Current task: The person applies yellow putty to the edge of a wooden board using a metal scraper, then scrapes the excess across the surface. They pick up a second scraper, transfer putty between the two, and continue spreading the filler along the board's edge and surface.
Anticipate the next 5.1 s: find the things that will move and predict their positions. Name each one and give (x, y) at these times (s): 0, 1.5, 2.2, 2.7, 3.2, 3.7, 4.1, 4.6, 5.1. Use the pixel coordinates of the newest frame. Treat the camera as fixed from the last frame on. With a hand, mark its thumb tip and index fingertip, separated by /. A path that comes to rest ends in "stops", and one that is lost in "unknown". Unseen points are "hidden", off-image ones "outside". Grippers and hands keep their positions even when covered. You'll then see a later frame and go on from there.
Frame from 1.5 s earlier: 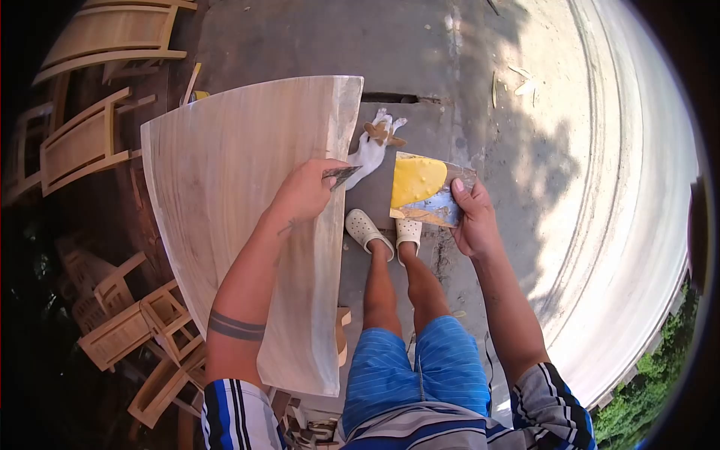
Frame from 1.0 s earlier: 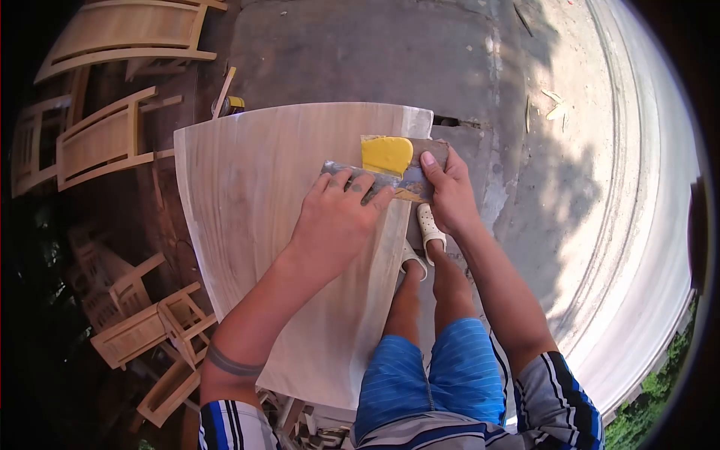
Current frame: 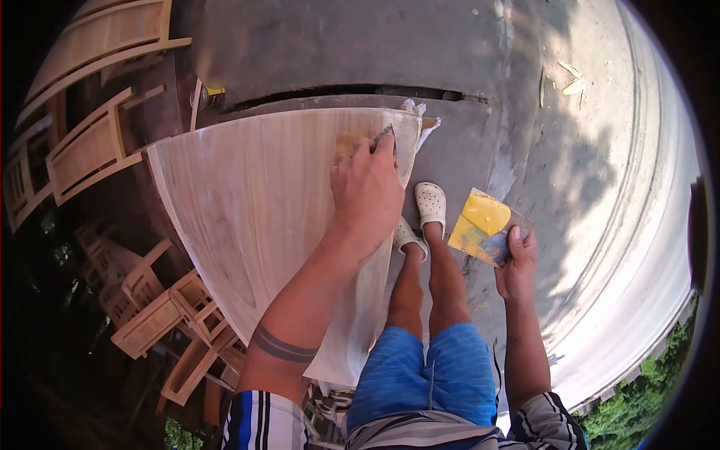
gray metal scraper blade: (377, 144) (376, 153) (413, 211) (362, 192) (358, 242) (397, 123) (403, 139) (354, 269) (348, 344)
metal scraper loaded with yellow putty: (488, 227) (506, 245) (515, 254) (513, 253) (511, 252) (503, 269) (487, 281) (467, 322) (450, 357)
left hand: (373, 168)/(379, 136) (389, 185)/(404, 156) (412, 246)/(435, 228) (355, 218)/(389, 202) (355, 267)/(379, 247) (372, 138)/(402, 120) (382, 144)/(402, 134) (359, 283)/(374, 269) (351, 353)/(362, 342)
right hand: (519, 228)/(506, 215) (533, 248)/(524, 234) (543, 256)/(533, 242) unknown

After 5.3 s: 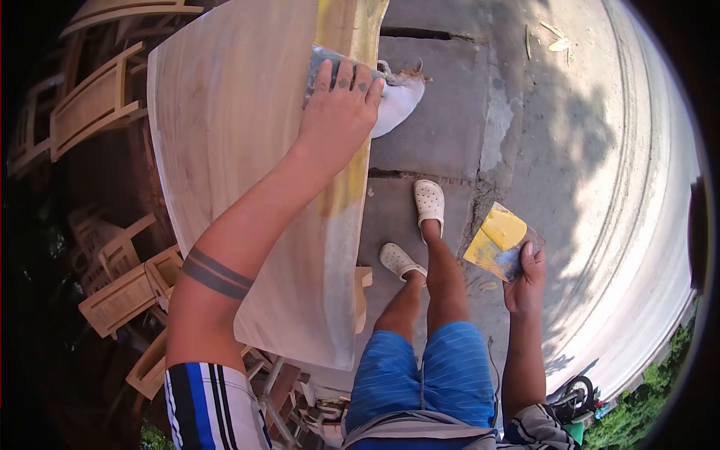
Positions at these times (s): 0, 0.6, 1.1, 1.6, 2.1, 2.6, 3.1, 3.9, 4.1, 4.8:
gray metal scraper blade: (343, 77) outside (347, 120) (332, 294) (327, 169) (328, 310) (323, 306) (336, 365) (334, 381) (339, 368)
metal scraper loaded with yellow putty: (503, 242) (527, 211) (479, 250) (443, 322) (457, 304) (427, 328) (426, 357) (408, 378) (410, 385) (402, 384)
left hand: (355, 110)/(374, 83) outside (336, 135)/(366, 128) (335, 311)/(350, 298) (303, 178)/(334, 166) (336, 322)/(347, 309) (316, 315)/(331, 302) (340, 374)/(349, 367) (334, 390)/(346, 383) (343, 376)/(351, 369)
right hand: (532, 244)/(523, 229) (556, 210)/(545, 200) (510, 250)/(500, 235) (465, 326)/(460, 311) (479, 307)/(473, 293) (446, 333)/(440, 320) (442, 359)/(437, 349) (421, 383)/(418, 373) (423, 388)/(420, 378) (413, 388)/(411, 378)

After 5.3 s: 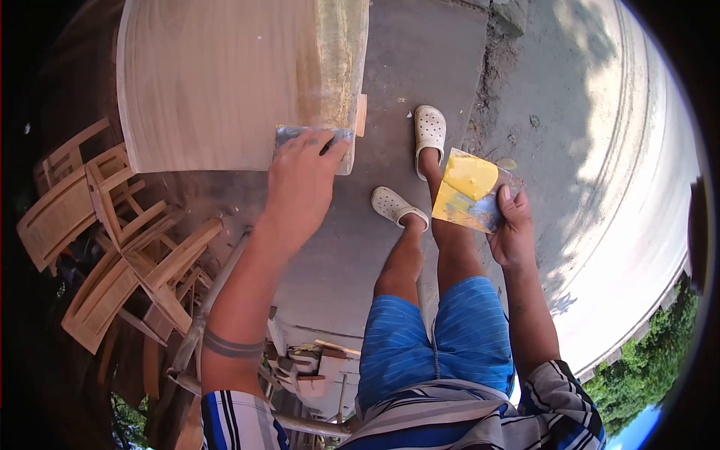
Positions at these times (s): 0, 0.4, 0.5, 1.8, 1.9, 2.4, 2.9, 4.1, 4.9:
gray metal scraper blade: (313, 141) (318, 203) (312, 210) (319, 227) (312, 216) (276, 155) (290, 141) (314, 31) (323, 148)
metal scraper loaded with yellow putty: (476, 191) (449, 178) (446, 176) (414, 189) (427, 174) (471, 188) (470, 191) (488, 190) (492, 188)
left hand: (317, 164)/(343, 136) (320, 234)/(286, 178) (316, 245)/(275, 189) (299, 267)/(355, 235) (296, 255)/(337, 218) (285, 183)/(299, 140) (294, 172)/(318, 134) (332, 56)/(354, 34) (317, 180)/(356, 156)
right hand: (508, 187)/(494, 171) (495, 173)/(475, 151) (493, 171)/(473, 148) (455, 184)/(443, 166) (465, 167)/(452, 153) (505, 186)/(494, 171) (503, 189)/(491, 176) (521, 190)/(509, 178) (525, 190)/(512, 177)

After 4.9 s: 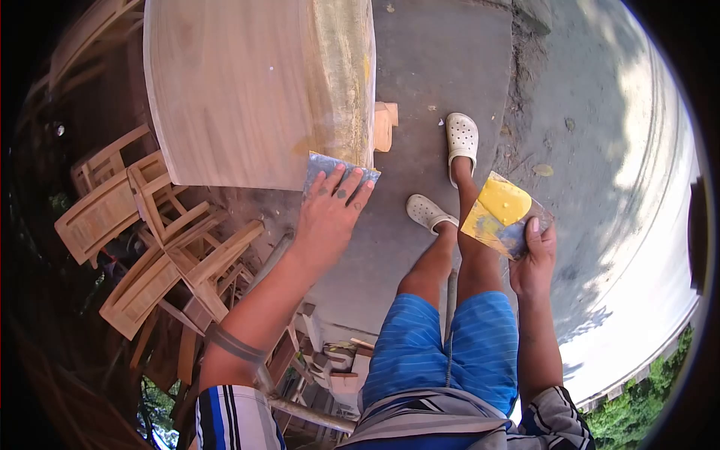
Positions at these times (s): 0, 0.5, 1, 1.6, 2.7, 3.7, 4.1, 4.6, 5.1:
gray metal scraper blade: (340, 178) (334, 167) (324, 124) (334, 125) (334, 154) (287, 138) (310, 177) (301, 157) (343, 197)
metal scraper loaded with yellow putty: (505, 216) (503, 220) (498, 218) hidden (489, 219) (488, 216) (485, 215) (481, 215) (486, 212)
left hand: (335, 208)/(370, 185) (336, 199)/(365, 175) (322, 151)/(354, 120) (324, 156)/(365, 121) (349, 183)/(366, 163) (283, 159)/(291, 122) (330, 210)/(338, 173) (300, 185)/(298, 148) (358, 217)/(364, 185)

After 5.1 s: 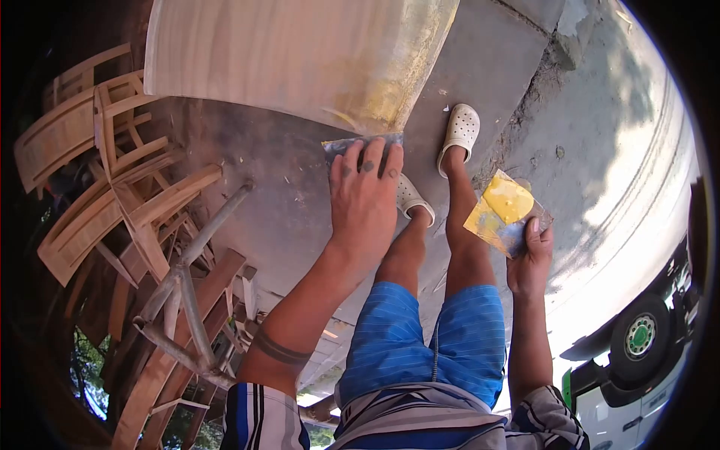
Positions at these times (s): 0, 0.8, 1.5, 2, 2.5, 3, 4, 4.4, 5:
gray metal scraper blade: (362, 153) (319, 147) (355, 160) (388, 161) (392, 174) (345, 182) (398, 184) (387, 185) (372, 164)
metal scraper loaded with yellow putty: (506, 214) (513, 190) (530, 122) (515, 122) (497, 131) (510, 131) (512, 131) (516, 125) (517, 117)
left hand: (372, 180)/(394, 145) (343, 172)/(325, 130) (399, 184)/(374, 141) (405, 166)/(362, 149) (424, 185)/(400, 152) (393, 192)/(366, 157) (432, 217)/(406, 170) (419, 206)/(406, 170) (409, 182)/(397, 143)
right hand: (539, 218)/(529, 200) (549, 194)/(534, 175) (562, 107)/(542, 98) (543, 102)/(525, 94) (524, 111)/(504, 102) (537, 112)/(519, 101) (541, 114)/(525, 107) (544, 108)/(529, 103) (547, 103)/(526, 92)

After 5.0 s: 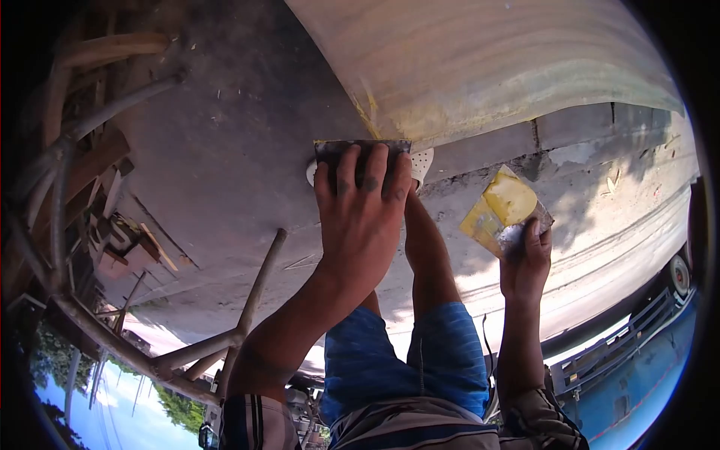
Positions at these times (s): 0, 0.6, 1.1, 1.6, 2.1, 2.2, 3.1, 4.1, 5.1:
gray metal scraper blade: (361, 156) (326, 106) (340, 125) (394, 318) (237, 201) (253, 202) (333, 82) (370, 173) (383, 208)
metal scraper loaded with yellow putty: (506, 211) (509, 211) (503, 215) (475, 208) (403, 226) (393, 228) (435, 250) (439, 256) (449, 247)
left hand: (382, 197)/(405, 158) (339, 149)/(370, 96) (316, 161)/(351, 98) (388, 321)/(432, 273) (212, 259)/(279, 240) (224, 254)/(307, 244) (330, 122)/(372, 84) (354, 201)/(401, 175) (362, 253)/(373, 159)
right hand: (539, 225)/(528, 202) (542, 221)/(532, 200) (538, 225)/(528, 206) (528, 220)/(511, 187) (453, 247)/(448, 216) (440, 250)/(435, 219) (464, 270)/(460, 250) (464, 277)/(461, 257) (483, 269)/(476, 242)

